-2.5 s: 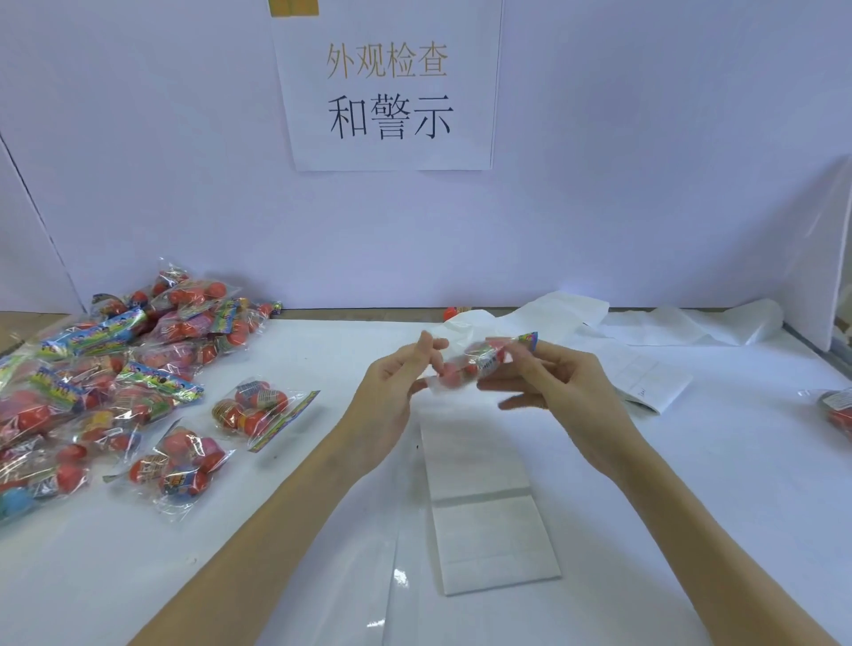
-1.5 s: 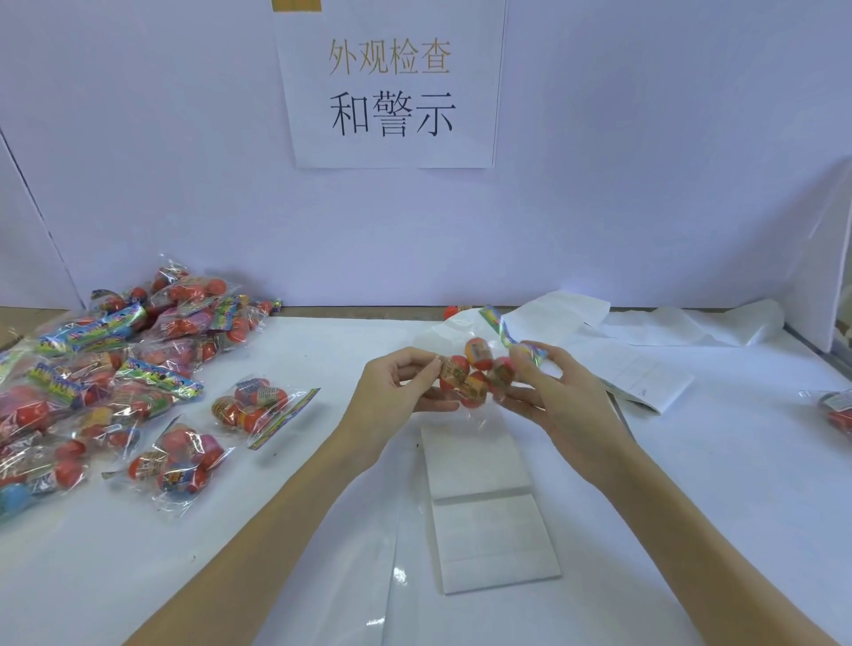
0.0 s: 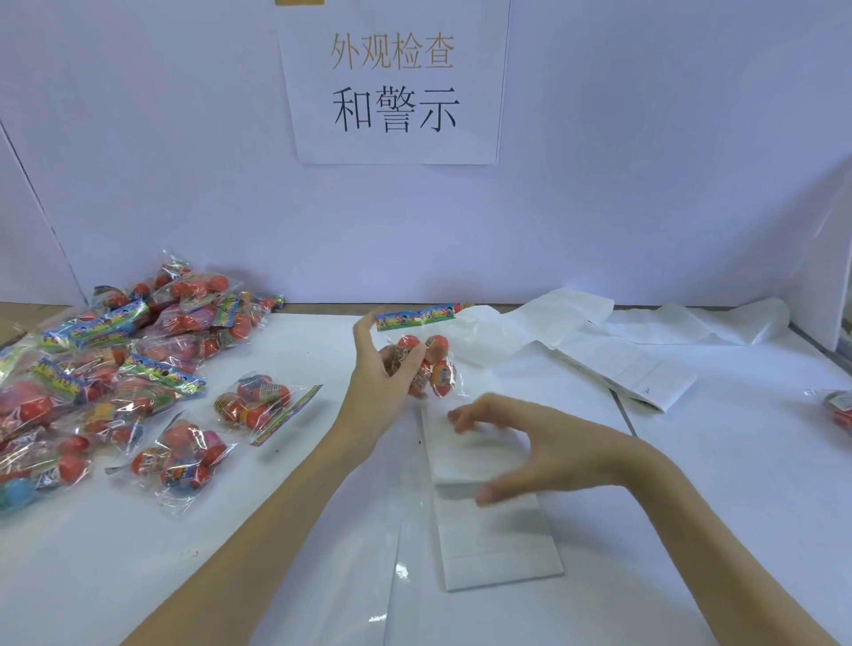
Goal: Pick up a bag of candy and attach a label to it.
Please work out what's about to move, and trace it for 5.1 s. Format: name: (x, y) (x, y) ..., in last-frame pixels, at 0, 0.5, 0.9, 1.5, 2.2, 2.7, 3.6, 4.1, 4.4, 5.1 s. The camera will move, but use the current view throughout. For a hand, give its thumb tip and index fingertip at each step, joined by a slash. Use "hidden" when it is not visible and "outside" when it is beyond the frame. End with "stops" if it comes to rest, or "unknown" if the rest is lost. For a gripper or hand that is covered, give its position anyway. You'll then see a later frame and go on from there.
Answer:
clear bag of red candy: (422, 357) (439, 356) (418, 343) (426, 349) (418, 338) (443, 353) (476, 364) (464, 361) (466, 360) (457, 354)
long white strip of labels: (475, 450) (475, 408) (463, 396) (461, 405) (458, 389) (469, 450) stops
small white printed label: hidden hidden hidden (487, 388) (493, 352) (475, 375) (504, 355) (491, 353) (478, 387) (478, 380)
left hand: (416, 344)/(392, 311) (463, 377)/(465, 384) (453, 355)/(451, 371) (456, 375)/(453, 379) (419, 333)/(441, 343) (450, 360)/(453, 326) (462, 353)/(476, 336) (448, 362)/(455, 349) (440, 359)/(455, 343) (473, 374)/(443, 342)
right hand: (476, 498)/(458, 436) (484, 384)/(487, 392) (485, 382)/(489, 375) (485, 386)/(478, 383) (506, 353)/(497, 344) (490, 372)/(487, 339) (512, 350)/(499, 321) (503, 354)/(505, 322) (491, 381)/(495, 333) (485, 357)/(482, 369)

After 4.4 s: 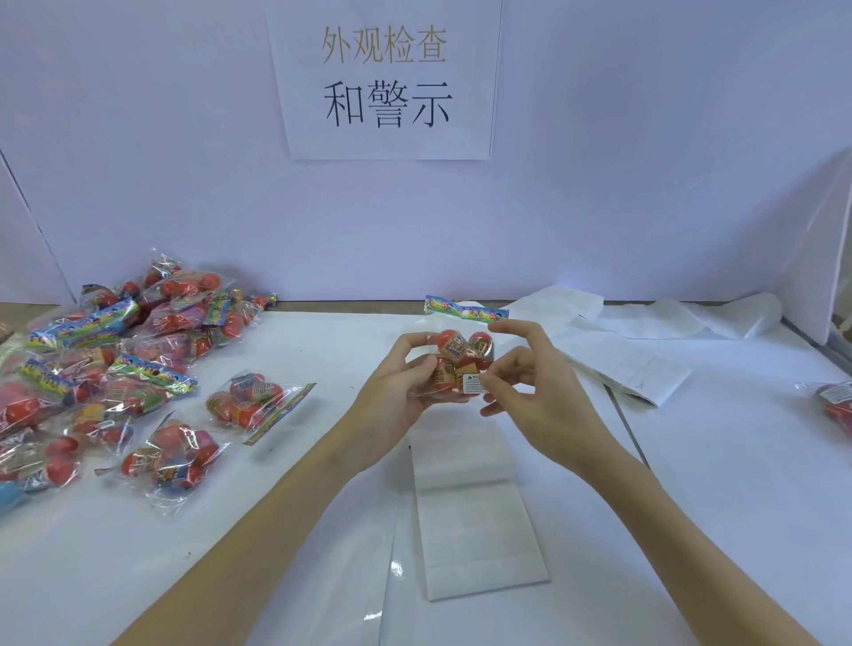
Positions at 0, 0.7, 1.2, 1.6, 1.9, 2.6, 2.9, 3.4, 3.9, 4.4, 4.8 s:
clear bag of red candy: (253, 402) (253, 402) (253, 402) (233, 407) (283, 401) (443, 383) (453, 377) (453, 386) (467, 408) (454, 397) (449, 363)
left hand: (434, 356)/(449, 339) (467, 370)/(437, 339) (459, 357)/(453, 350) (331, 378)/(303, 371) (326, 374)/(336, 346) (437, 350)/(440, 345) (428, 343)/(435, 353) (415, 340)/(413, 355) (459, 358)/(462, 361) (438, 345)/(448, 365) (404, 341)/(426, 353)
right hand: (485, 378)/(489, 330) (479, 354)/(477, 366) (465, 372)/(465, 390) (559, 304)/(499, 283) (493, 345)/(454, 346) (462, 373)/(466, 361) (483, 347)/(488, 374) (496, 344)/(470, 370) (483, 353)/(481, 373) (485, 348)/(469, 357) (470, 363)/(469, 355)

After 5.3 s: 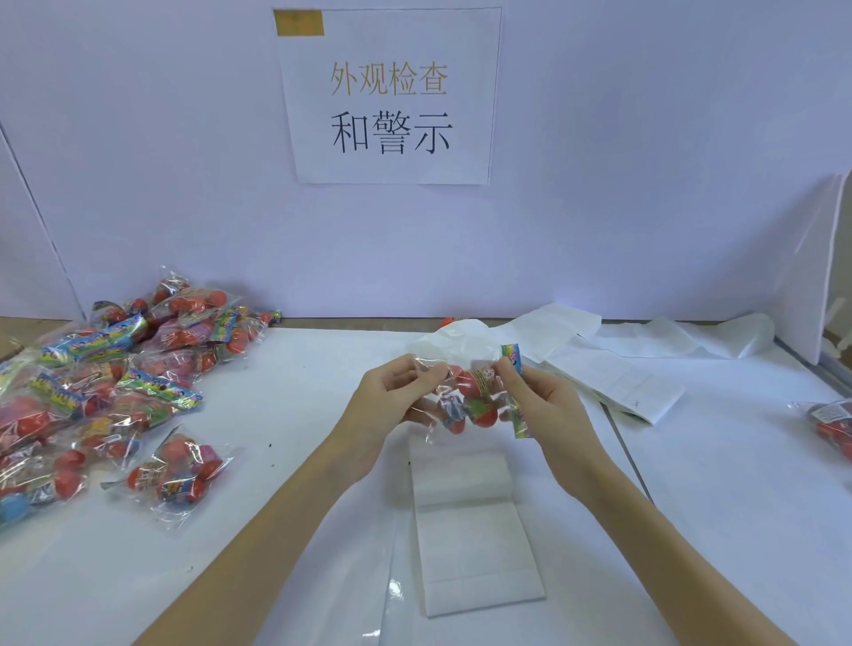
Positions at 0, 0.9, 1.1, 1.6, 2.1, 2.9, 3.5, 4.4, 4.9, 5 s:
clear bag of red candy: (470, 396) (468, 392) (457, 376) (457, 354) (448, 359) (409, 372) (422, 360) (420, 364) (403, 346) (399, 351)
long white strip of labels: (461, 470) (461, 470) (461, 470) (461, 470) (461, 470) (456, 459) (469, 403) (458, 408) (457, 398) (463, 466)
small white printed label: hidden hidden hidden hidden hidden hidden hidden (464, 387) (474, 369) (487, 365)
left hand: (444, 366)/(446, 381) (435, 370)/(432, 392) (426, 361)/(427, 381) (461, 368)/(453, 370) (433, 370)/(438, 369) (412, 357)/(397, 312) (444, 381)/(438, 391) (441, 370)/(445, 394) (424, 359)/(436, 363) (405, 350)/(425, 342)
right hand: (503, 356)/(478, 370) (499, 380)/(498, 397) (491, 370)/(489, 385) (473, 392)/(456, 377) (488, 374)/(486, 377) (460, 484)/(449, 417) (479, 391)/(480, 367) (480, 395)/(468, 376) (490, 371)/(481, 364) (500, 367)/(490, 358)

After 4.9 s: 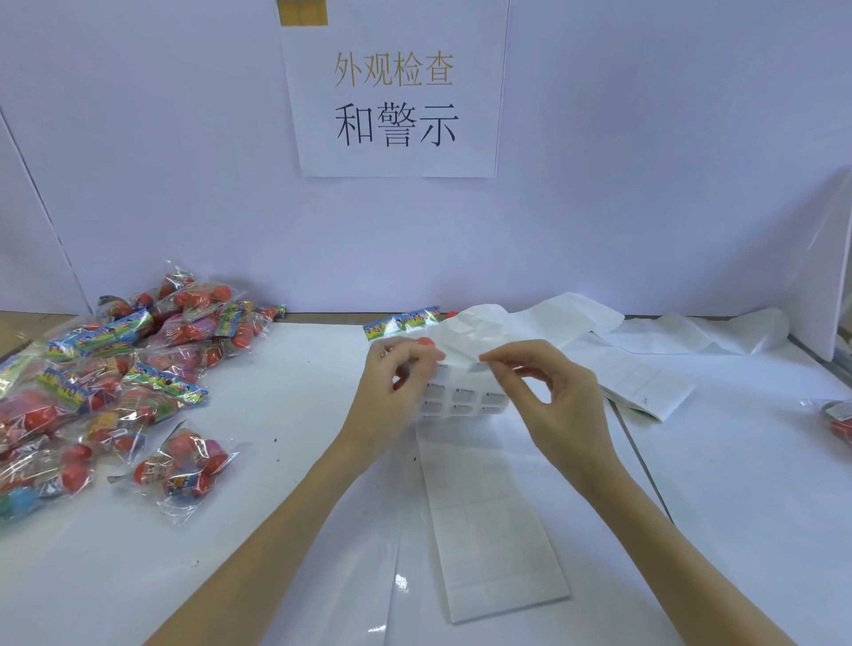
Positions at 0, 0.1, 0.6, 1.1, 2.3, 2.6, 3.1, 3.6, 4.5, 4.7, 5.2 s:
clear bag of red candy: (409, 341) (404, 346) (442, 359) (444, 362) (450, 365) (708, 228) hidden hidden hidden hidden hidden
clear bag of red candy: (182, 468) (182, 468) (182, 468) (182, 468) (182, 468) (182, 468) (182, 468) (183, 446) (423, 346) (470, 377) (467, 396)
long white strip of labels: (463, 394) (471, 464) stops
small white printed label: (481, 365) (493, 361) (468, 387) (467, 390) (470, 394) hidden hidden hidden hidden hidden hidden
left hand: (429, 355)/(441, 358) (410, 345)/(430, 337) (445, 373)/(460, 350) (445, 391)/(461, 348) (439, 353)/(439, 316) (376, 325)/(386, 314) (287, 408)/(273, 392) (284, 401)/(258, 389) (403, 361)/(404, 341) (457, 401)/(467, 348) (443, 367)/(447, 374)
right hand: (497, 366)/(487, 360) (507, 363)/(497, 354) (482, 382)/(481, 348) (481, 386)/(484, 348) (473, 375)/(474, 413) (582, 309)/(512, 286) (486, 361)/(441, 374) (482, 369)/(443, 381) (496, 365)/(475, 347) (494, 350)/(475, 356) (493, 365)/(493, 378)

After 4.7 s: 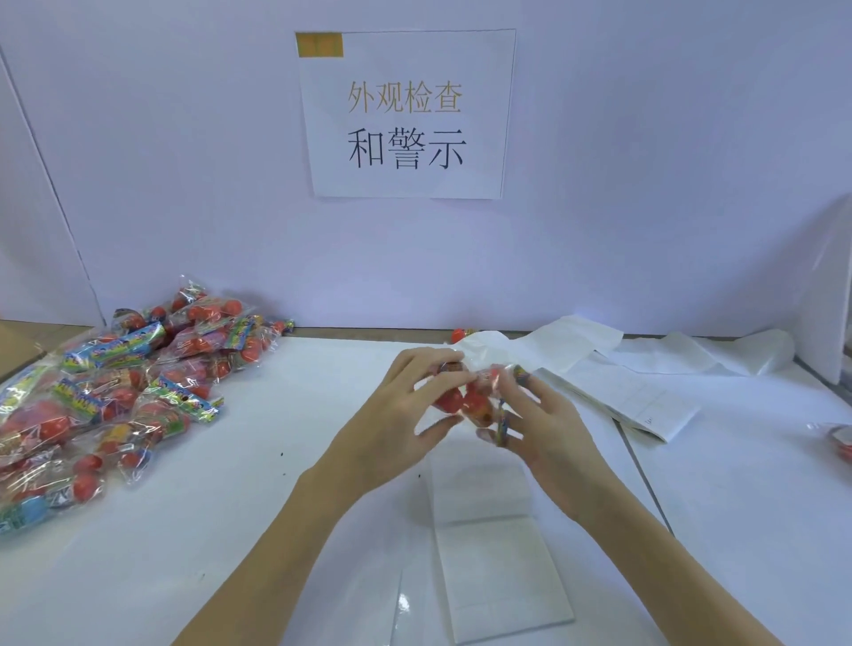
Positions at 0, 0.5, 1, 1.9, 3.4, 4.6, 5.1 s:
clear bag of red candy: (477, 397) (473, 415) (471, 410) (497, 405) (453, 389) (451, 405) (462, 413)
left hand: (462, 419)/(473, 366) (449, 385)/(452, 391) (434, 381)/(431, 390) (451, 382)/(466, 379) (411, 353)/(413, 364) (412, 362)/(414, 386) (420, 374)/(432, 367)
right hand: (499, 368)/(480, 375) (498, 383)/(498, 396) (510, 383)/(507, 393) (517, 367)/(492, 381) (481, 413)/(471, 382) (484, 391)/(472, 384) (488, 412)/(478, 402)

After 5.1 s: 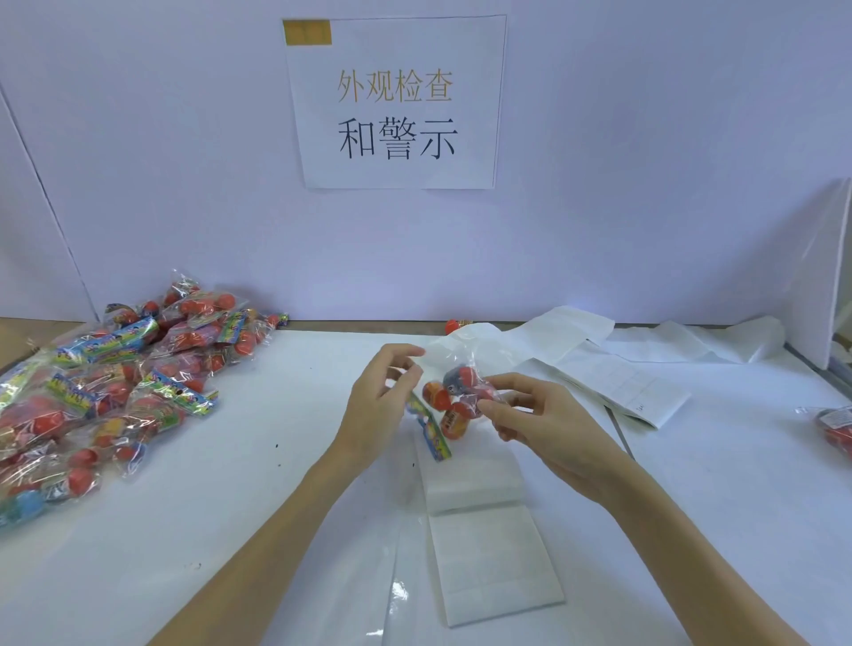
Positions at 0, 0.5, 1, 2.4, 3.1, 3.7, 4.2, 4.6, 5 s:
clear bag of red candy: (451, 400) (453, 420) (474, 378) (439, 357) (451, 369) (423, 367) (443, 368) (438, 363) (452, 365)
long white strip of labels: (474, 476) (474, 476) (474, 476) (473, 405) (474, 421) (483, 477) stops
small white printed label: hidden hidden hidden hidden (464, 391) (495, 362) (471, 388) (493, 369) (496, 359)
left hand: (413, 364)/(424, 358) (448, 366)/(439, 384) (454, 394)/(454, 366) (456, 378)/(458, 387) (445, 379)/(462, 394) (421, 357)/(445, 368) (437, 407)/(458, 349) (434, 371)/(451, 344) (449, 372)/(451, 340)
right hand: (480, 401)/(471, 391) (498, 366)/(485, 407) (491, 374)/(476, 386) (485, 395)/(488, 402) (484, 396)/(474, 383) (508, 366)/(502, 361) (488, 385)/(486, 354) (507, 365)/(521, 334) (503, 366)/(505, 339)

